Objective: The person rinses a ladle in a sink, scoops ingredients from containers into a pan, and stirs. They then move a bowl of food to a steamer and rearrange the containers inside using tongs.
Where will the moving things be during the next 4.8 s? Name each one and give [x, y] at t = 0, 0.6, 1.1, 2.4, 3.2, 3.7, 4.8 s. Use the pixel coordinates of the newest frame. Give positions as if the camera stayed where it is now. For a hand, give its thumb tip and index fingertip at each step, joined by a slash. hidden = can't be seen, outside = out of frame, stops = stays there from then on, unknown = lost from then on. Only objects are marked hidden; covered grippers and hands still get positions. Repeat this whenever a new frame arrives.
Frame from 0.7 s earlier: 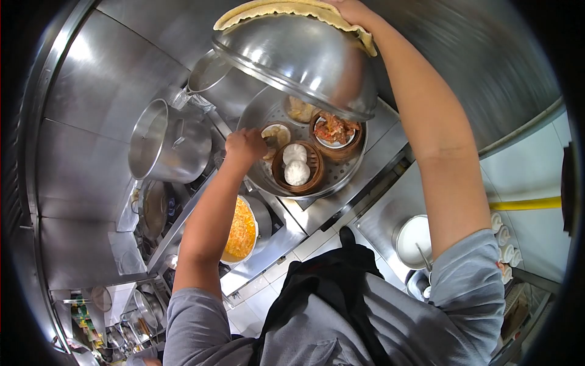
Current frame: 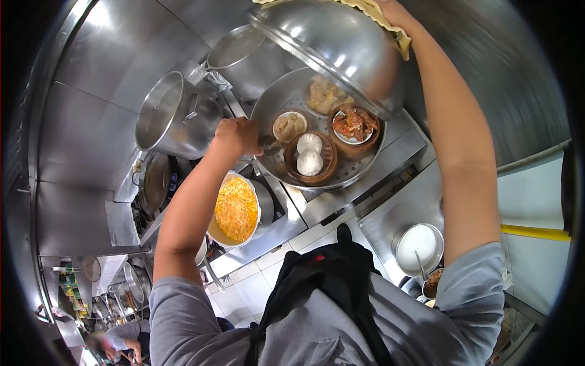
domed steel steamer lid: [333, 53] [336, 51] [342, 45] [345, 45] [346, 45] [347, 44] [358, 41]
yellow cloth: [370, 9] [371, 8] [376, 4] [370, 0] [372, 1] outside outside
metal tongs: [267, 144] [276, 149] [278, 129] [267, 124] [261, 132] [272, 123] [231, 116]
small dish of pale meat: [290, 126] [290, 126] [287, 127] [287, 126] [286, 126] [287, 125] [275, 131]
left hand: [261, 150]/[250, 136] [269, 154]/[261, 141] [273, 132]/[258, 122] [259, 133]/[246, 122] [256, 142]/[243, 131] [266, 126]/[248, 117] [235, 139]/[223, 130]
right hand: [361, 0]/[360, 7] outside/[365, 7] [372, 2]/[367, 1] [372, 2]/[368, 1] [374, 3]/[370, 2] [375, 1]/[368, 2] [380, 2]/[374, 1]

